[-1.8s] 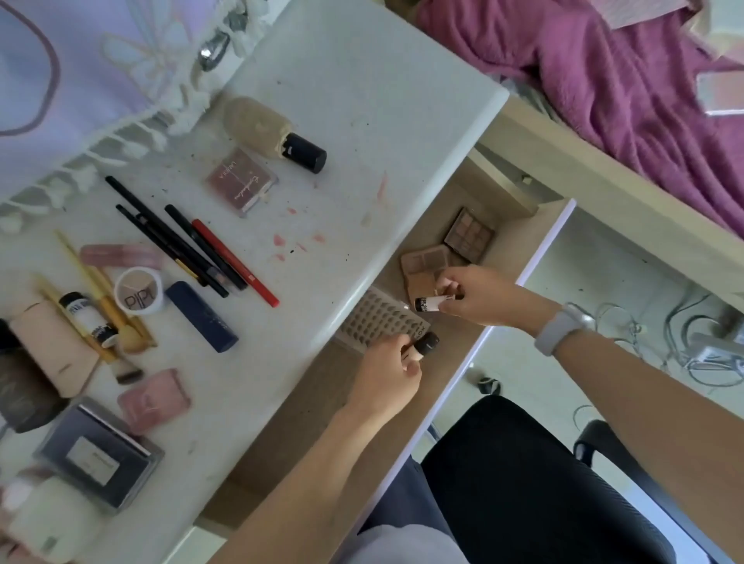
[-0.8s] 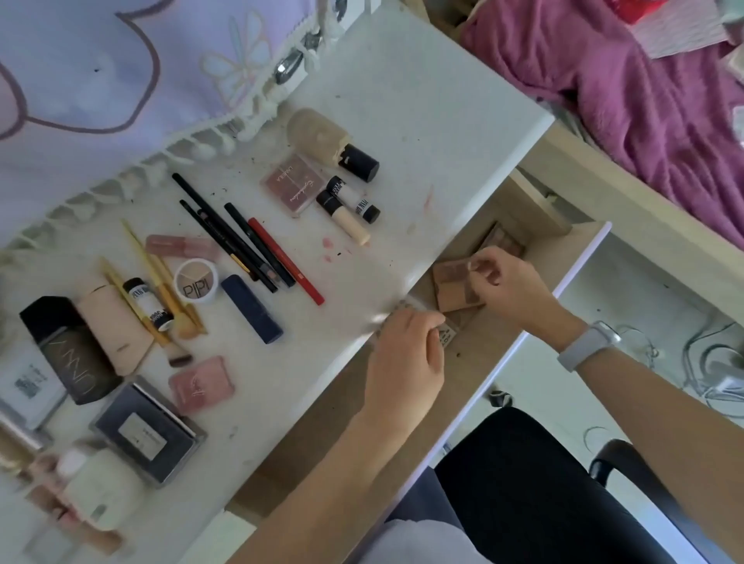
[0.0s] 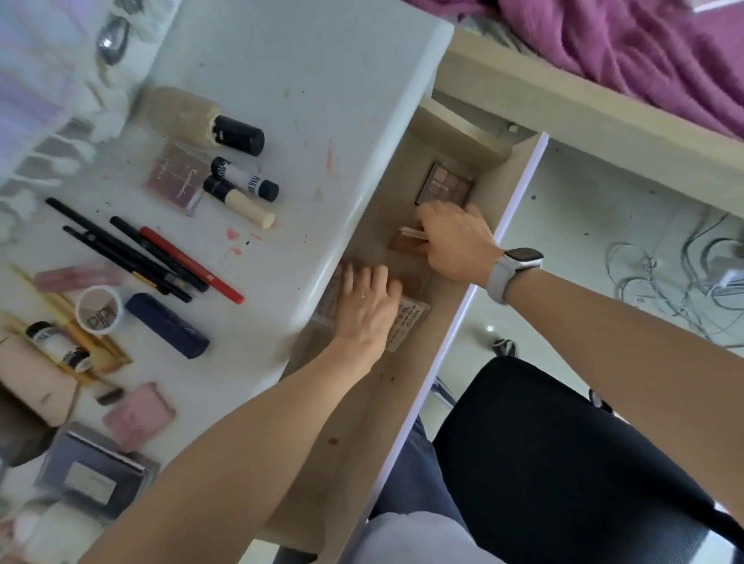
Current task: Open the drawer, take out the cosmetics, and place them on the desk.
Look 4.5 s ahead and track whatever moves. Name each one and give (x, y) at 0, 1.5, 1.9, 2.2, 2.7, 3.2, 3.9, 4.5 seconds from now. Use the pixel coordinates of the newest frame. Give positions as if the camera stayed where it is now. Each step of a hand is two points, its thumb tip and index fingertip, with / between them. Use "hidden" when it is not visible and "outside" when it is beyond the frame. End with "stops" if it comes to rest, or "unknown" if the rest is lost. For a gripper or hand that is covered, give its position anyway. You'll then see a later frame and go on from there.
clear false eyelash box: (372, 309) (260, 35) (250, 52) (250, 60) stops
peach makeup palette: (414, 241) (378, 50) (367, 72) (351, 80) stops
nine-pan brown eyeshadow palette: (445, 188) (445, 188) (445, 188) (445, 188) (445, 188) (432, 236) (407, 275) (348, 261)
left hand: (369, 328)/(381, 297) (267, 73)/(247, 46) (287, 84)/(278, 33) (285, 90)/(283, 55) (416, 258)/(435, 210) (424, 279)/(428, 250) (408, 297)/(396, 250) (365, 292)/(324, 226)
right hand: (427, 237)/(422, 218) (405, 26)/(397, 44) (387, 67)/(401, 51) (409, 81)/(409, 73) (492, 232)/(517, 194) (484, 263)/(504, 229) (463, 297)/(461, 256) (390, 236)/(375, 221)

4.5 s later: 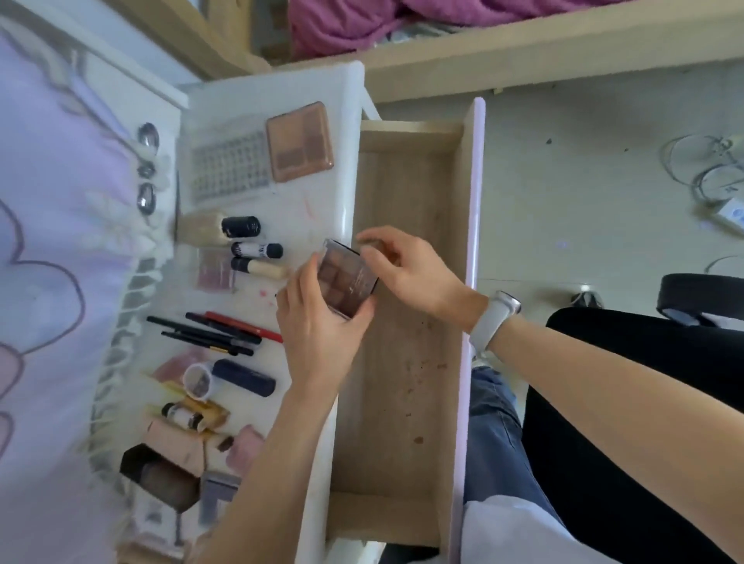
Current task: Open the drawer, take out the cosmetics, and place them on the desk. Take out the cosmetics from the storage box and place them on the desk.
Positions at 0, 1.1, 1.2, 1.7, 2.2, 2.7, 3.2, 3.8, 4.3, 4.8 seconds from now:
wooden drawer with lilac front: (409, 337) (409, 337) (415, 345) (406, 347) (388, 342) (341, 312) (282, 424) hidden hidden hidden
nine-pan brown eyeshadow palette: (345, 278) (305, 228) (305, 228) (305, 228) (305, 228) (305, 228) (305, 228) hidden hidden hidden
left hand: (370, 297)/(317, 259) (347, 336)/(322, 293) (346, 343)/(323, 299) (362, 340)/(320, 294) (376, 360)/(329, 318) (358, 379)/(329, 331) (199, 510)/(188, 476) outside unknown
right hand: (366, 245)/(354, 238) (462, 288)/(468, 266) (458, 310)/(458, 296) (465, 322)/(457, 311) (412, 286)/(404, 288) (347, 280)/(341, 291) (198, 457)/(201, 440) outside unknown

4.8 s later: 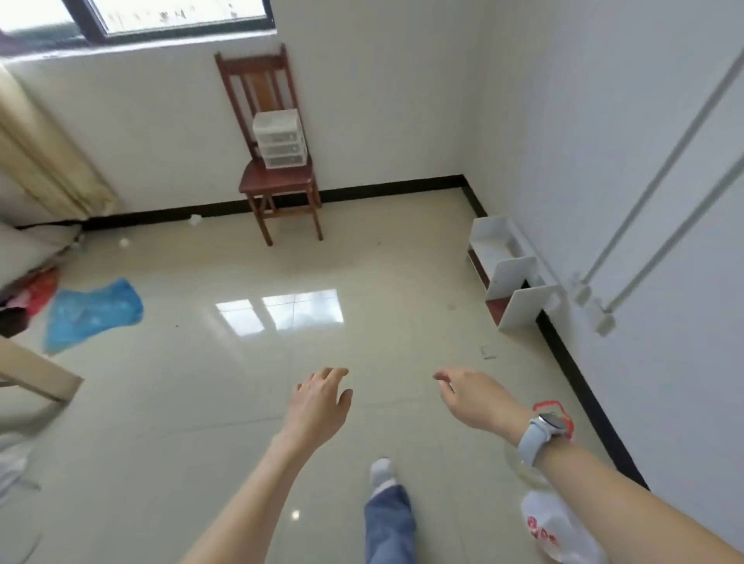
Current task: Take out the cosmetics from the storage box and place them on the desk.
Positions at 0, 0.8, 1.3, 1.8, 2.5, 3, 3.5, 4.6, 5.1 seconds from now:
left hand: (349, 381)/(348, 360) (317, 146)/(317, 145) (263, 124)/(261, 125) (247, 119)/(246, 119) (260, 138)/(262, 131) (261, 144)/(263, 141) (256, 154)/(261, 151) (261, 150)/(252, 144) (262, 147)/(256, 148)
right hand: (440, 378)/(433, 372) (355, 146)/(355, 152) (300, 113)/(300, 120) (283, 115)/(283, 117) (276, 140)/(277, 136) (277, 149)/(277, 147) (282, 144)/(279, 146) (268, 142)/(273, 141) (264, 143)/(268, 145)

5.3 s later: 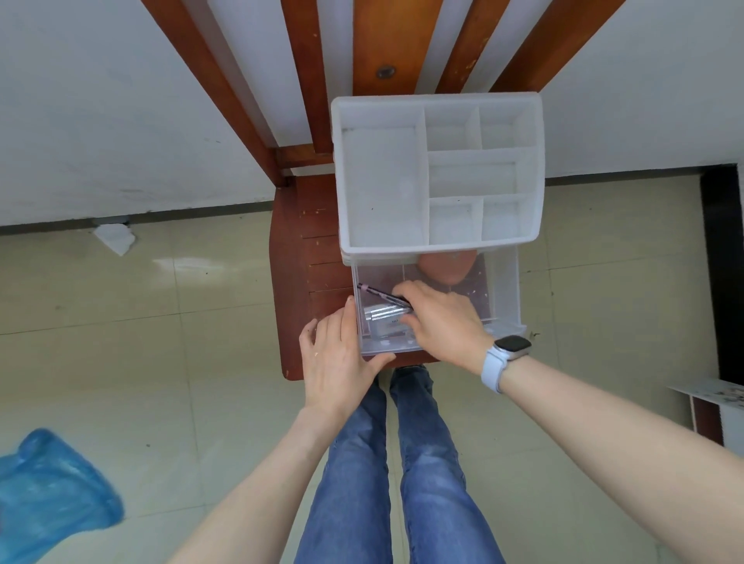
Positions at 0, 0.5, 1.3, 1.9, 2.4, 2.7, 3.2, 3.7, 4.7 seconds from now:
clear plastic organizer drawer: (437, 299) (437, 299) (437, 299) (437, 299) (437, 299) (435, 270) (429, 256) (429, 256) hidden
square silver compact: (388, 312) (386, 329) (334, 322) (342, 369) (391, 403) (390, 347) (393, 337) (370, 525) outside
dark makeup pencil: (395, 300) (413, 297) (323, 352) (305, 390) (404, 375) (406, 326) (388, 367) outside outside
rounded pink compact: (448, 265) (448, 265) (446, 266) (450, 292) (475, 374) (472, 331) (475, 329) (393, 485) outside
left hand: (391, 357)/(349, 305) (380, 316)/(386, 313) (308, 299)/(327, 303) (321, 329)/(329, 359) (402, 366)/(388, 355) (397, 318)/(384, 311) (375, 292)/(379, 320) (308, 510)/(349, 486) outside
right hand: (401, 308)/(391, 286) (405, 308)/(393, 292) (435, 279)/(451, 272) (450, 283)/(458, 282) (471, 374)/(474, 346) (471, 329)/(475, 305) (475, 329)/(478, 315) (388, 485)/(379, 474) outside

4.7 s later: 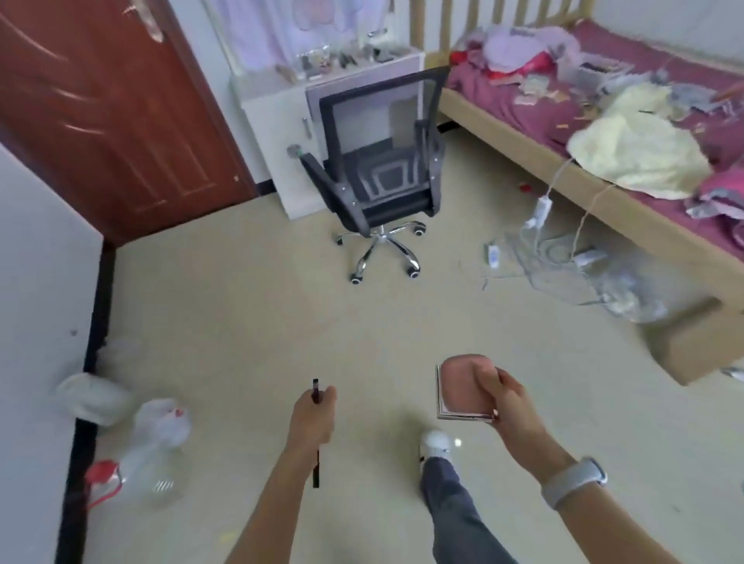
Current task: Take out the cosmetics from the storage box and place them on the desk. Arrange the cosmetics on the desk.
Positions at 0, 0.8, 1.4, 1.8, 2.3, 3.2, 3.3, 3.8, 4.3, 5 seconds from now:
square silver compact: (460, 395) (262, 193) (213, 132) (223, 89) (251, 70) (256, 74) stops
dark makeup pencil: (316, 433) (214, 172) (179, 105) (200, 65) (230, 48) (244, 58) (245, 59) (247, 59) (284, 38) (293, 40)
rounded pink compact: (468, 383) (271, 186) (237, 132) (264, 99) (283, 83) (271, 76) (271, 77) (268, 70) stops
left hand: (332, 393)/(328, 408) (236, 182)/(242, 189) (200, 126)/(200, 130) (213, 86)/(217, 90) (242, 66)/(244, 68) (246, 76)/(250, 74) (246, 77)/(250, 76) (245, 75)/(242, 72) (284, 58)/(284, 55) (272, 79)/(261, 79)
right hand: (475, 370)/(469, 366) (265, 165)/(270, 174) (229, 113)/(234, 120) (261, 85)/(264, 87) (279, 69)/(284, 73) (270, 65)/(267, 64) (269, 66)/(267, 67) (268, 57)/(265, 58) (284, 52)/(285, 54) (298, 53)/(300, 54)

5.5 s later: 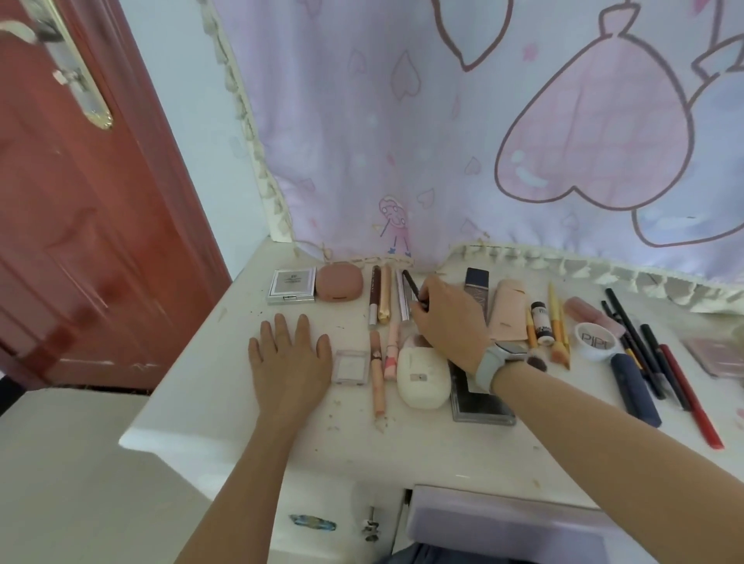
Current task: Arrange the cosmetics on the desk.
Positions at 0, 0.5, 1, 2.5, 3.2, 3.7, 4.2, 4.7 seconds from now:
square silver compact: (292, 285) (292, 285) (292, 285) (292, 285) (292, 285) (290, 283) (303, 321) (292, 293)
dark makeup pencil: (416, 293) (396, 289) (382, 300) stops
rounded pink compact: (339, 281) (339, 281) (333, 282) (245, 329) (284, 245) (294, 248) stops
left hand: (321, 336)/(299, 309) (321, 336)/(298, 306) (320, 336)/(299, 311) (226, 307)/(262, 319) (261, 241)/(260, 245) (246, 275)/(261, 271) (255, 316)/(254, 293) (247, 283)/(278, 292)
right hand: (414, 294)/(422, 294) (392, 285)/(389, 285) (326, 294)/(324, 266) (244, 297)/(252, 316) (310, 218)/(304, 250) (297, 268)/(299, 266) (293, 333)/(283, 292) (280, 288)/(301, 275)

